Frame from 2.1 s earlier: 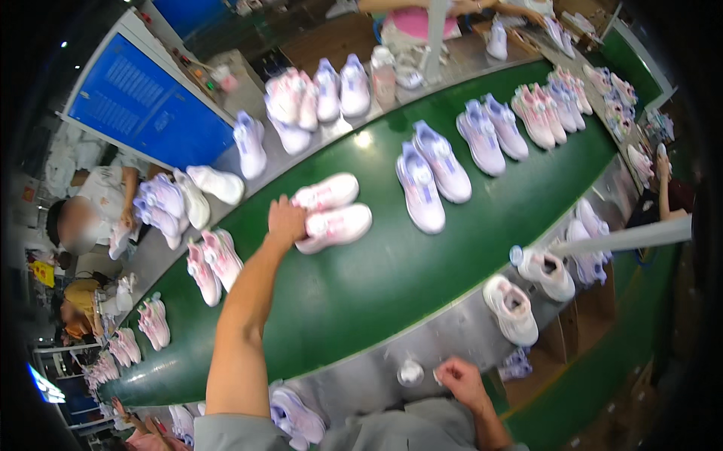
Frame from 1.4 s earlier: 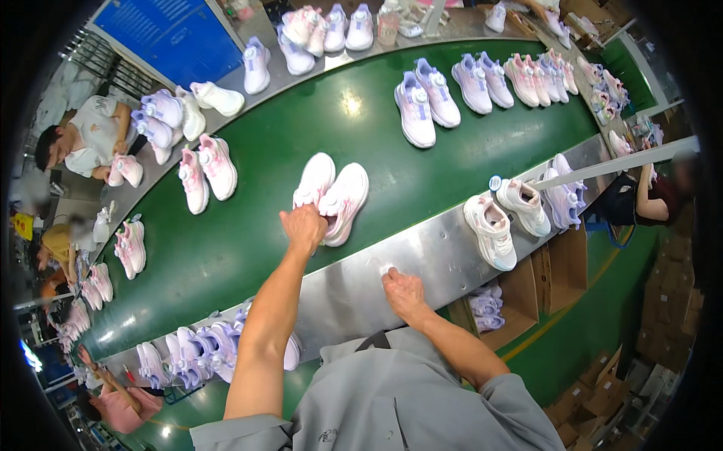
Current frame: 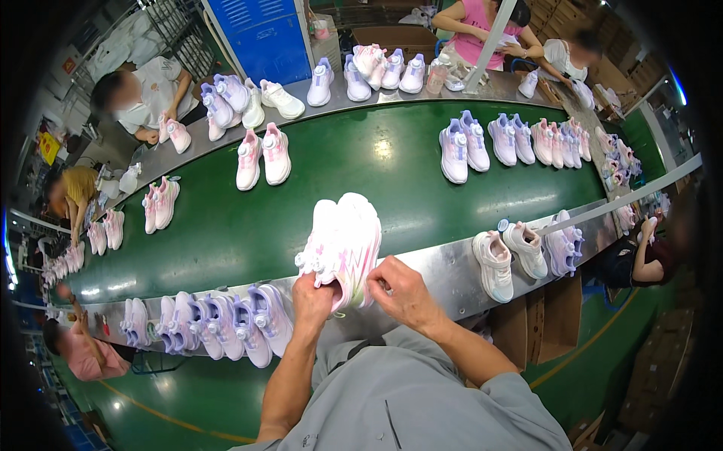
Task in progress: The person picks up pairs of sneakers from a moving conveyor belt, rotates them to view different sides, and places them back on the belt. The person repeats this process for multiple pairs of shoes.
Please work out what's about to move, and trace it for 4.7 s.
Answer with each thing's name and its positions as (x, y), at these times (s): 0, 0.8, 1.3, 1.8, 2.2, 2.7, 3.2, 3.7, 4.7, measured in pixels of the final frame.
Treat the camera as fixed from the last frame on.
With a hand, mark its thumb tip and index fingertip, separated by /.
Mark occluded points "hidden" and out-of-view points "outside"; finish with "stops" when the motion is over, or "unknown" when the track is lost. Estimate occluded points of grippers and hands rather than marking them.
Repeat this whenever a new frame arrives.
pair of pink and white sneakers: (342, 248) (350, 262) (344, 256) (344, 243) (342, 245) (349, 251) (341, 265) (330, 288) (335, 291)
small white wiping pad: (371, 278) (383, 230) (374, 296) (368, 294) (372, 283) (370, 261) (392, 213) (328, 262) (337, 277)
left hand: (327, 285)/(332, 271) (331, 298)/(339, 282) (331, 293)/(337, 280) (340, 275)/(338, 263) (340, 276)/(341, 263) (340, 285)/(340, 273) (324, 297)/(320, 285) (306, 316)/(304, 310) (309, 318)/(309, 312)
right hand: (374, 278)/(376, 277) (388, 236)/(390, 233) (379, 299)/(378, 294) (378, 297)/(376, 295) (379, 284)/(378, 282) (373, 261)/(375, 259) (394, 210)/(394, 210) (340, 262)/(333, 257) (347, 278)/(340, 272)

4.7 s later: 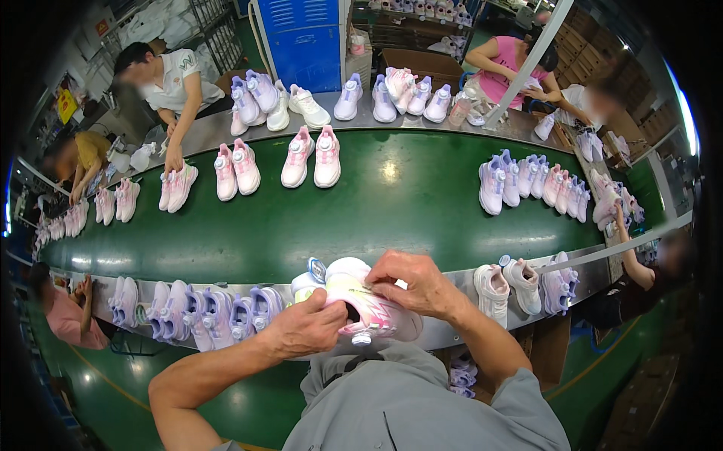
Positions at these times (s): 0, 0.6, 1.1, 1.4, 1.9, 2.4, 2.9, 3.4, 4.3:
pair of pink and white sneakers: (359, 301) (362, 304) (376, 318) (369, 312) (363, 311) (354, 302) (348, 299) (357, 309) (452, 192)
small white wiping pad: (367, 286) (363, 281) (359, 277) (357, 274) (377, 289) (395, 303) (402, 315) (416, 316) (434, 317)
left hand: (329, 324)/(330, 318) (333, 327)/(335, 320) (334, 332)/(335, 325) (326, 327)/(329, 322) (317, 321)/(325, 316) (309, 311)/(316, 305) (303, 309)/(312, 302) (319, 315)/(321, 311) (435, 182)/(433, 180)
right hand: (377, 288)/(371, 282) (374, 284)/(373, 281) (352, 275)/(357, 273) (367, 276)/(366, 273) (387, 305)/(386, 300) (398, 307)/(397, 303) (405, 319)/(405, 313) (362, 285)/(363, 281) (434, 315)/(434, 314)

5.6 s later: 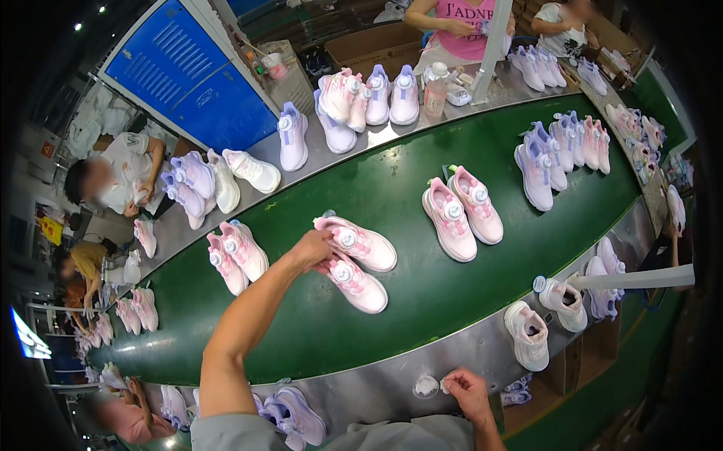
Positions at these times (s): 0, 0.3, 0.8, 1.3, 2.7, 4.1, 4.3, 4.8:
pair of pink and white sneakers: (356, 262) (359, 261) (382, 274) (381, 302) (358, 349) (359, 359) (363, 353) (351, 340)
small white wiping pad: (444, 386) (445, 390) (420, 381) (426, 392) (380, 400) hidden hidden hidden
left hand: (333, 252)/(338, 240) (331, 248)/(329, 234) (366, 298)/(355, 295) (364, 336)/(362, 331) (351, 405)/(349, 389) (350, 409)/(350, 394) (351, 402)/(351, 390) (346, 384)/(347, 376)
right hand: (444, 383)/(445, 382) (448, 386)/(449, 387) (422, 392)/(422, 390) (426, 392)/(427, 390) (384, 405)/(383, 405) (378, 412)/(376, 411) (378, 416)/(374, 417) (379, 422)/(373, 423)

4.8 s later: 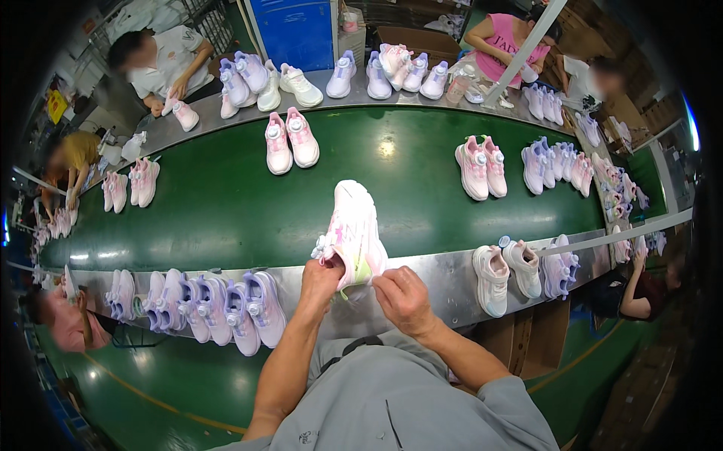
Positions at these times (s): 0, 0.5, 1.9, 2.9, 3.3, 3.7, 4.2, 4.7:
pair of pink and white sneakers: (352, 235) (361, 247) (333, 278) (341, 295) (333, 283) (327, 276) (327, 271) (331, 279)
small white wiping pad: hidden (388, 239) hidden (346, 259) (377, 291) stops
left hand: (343, 265)/(343, 261) (344, 284)/(345, 274) (307, 296)/(314, 287) (301, 302)/(310, 296) (294, 292)/(304, 288) (285, 284)/(295, 277) (289, 279)/(297, 272) (297, 286)/(305, 281)
right hand: (381, 287)/(379, 280) (392, 241)/(393, 237) (346, 262)/(344, 256) (353, 260)/(353, 255) (381, 293)/(381, 288) (378, 295)/(378, 290) (379, 288)/(380, 281) (377, 291)/(377, 286)

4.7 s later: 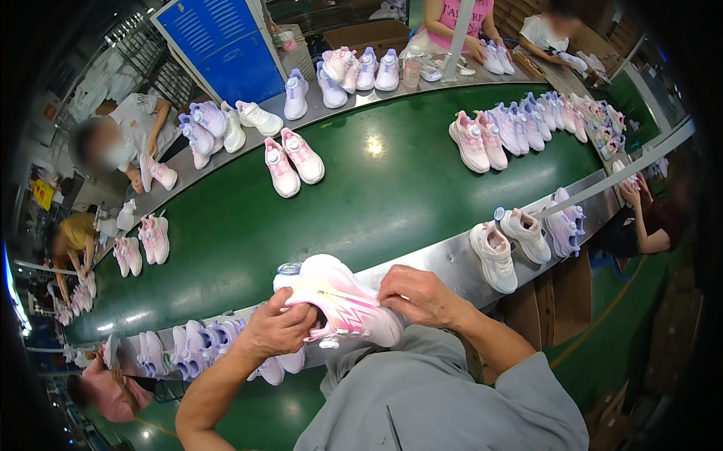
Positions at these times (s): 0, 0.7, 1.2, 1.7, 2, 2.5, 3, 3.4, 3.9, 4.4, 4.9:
pair of pink and white sneakers: (337, 300) (369, 234) (426, 162) (430, 157) stops
pair of pink and white sneakers: (294, 161) (294, 161) (294, 161) (301, 170) (304, 175) (319, 208) (342, 206) (348, 231) (335, 251) (332, 262) (333, 273)
small white wiping pad: (380, 301) (427, 244) (442, 279) (426, 275) (423, 280) (417, 283) (416, 294) (376, 253) (346, 277) (342, 293) (341, 288)
left hand: (308, 313)/(314, 308) (339, 241)/(340, 236) (406, 162)/(407, 159) (309, 148)/(311, 140) (294, 162)/(296, 149) (293, 208)/(290, 202) (330, 214)/(324, 213) (330, 257)/(335, 249) (320, 293)/(324, 282) (320, 304)/(324, 294) (315, 312)/(320, 299)
right hand: (383, 300)/(381, 296) (427, 246)/(430, 244) (442, 277)/(445, 277) (426, 273)/(427, 272) (422, 276)/(423, 276) (418, 280)/(419, 280) (416, 291)/(418, 291) (378, 256)/(379, 252) (351, 278)/(349, 271) (349, 291)/(346, 286) (345, 285)/(343, 282)

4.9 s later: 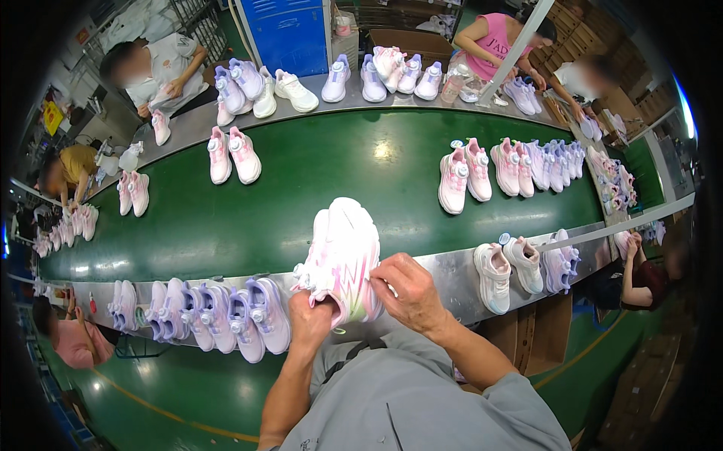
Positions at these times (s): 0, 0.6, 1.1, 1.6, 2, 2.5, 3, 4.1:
pair of pink and white sneakers: (342, 262) (344, 270) (334, 257) (327, 256) (334, 267) (304, 266) (327, 287) (335, 296)
small white wiping pad: (372, 277) (372, 239) (364, 271) (357, 298) (354, 276) (395, 223) (323, 261) hidden
left hand: (328, 297)/(335, 285) (325, 307)/(331, 295) (328, 289)/(327, 281) (330, 282)/(329, 275) (330, 300)/(331, 292) (292, 295)/(292, 286) (302, 306)/(300, 298) (304, 311)/(301, 310)
right hand: (375, 275)/(376, 271) (379, 242)/(378, 237) (367, 304)/(366, 301) (365, 306)/(359, 303) (360, 278)/(360, 273) (396, 223)/(394, 219) (331, 258)/(324, 253) (332, 268)/(329, 262)

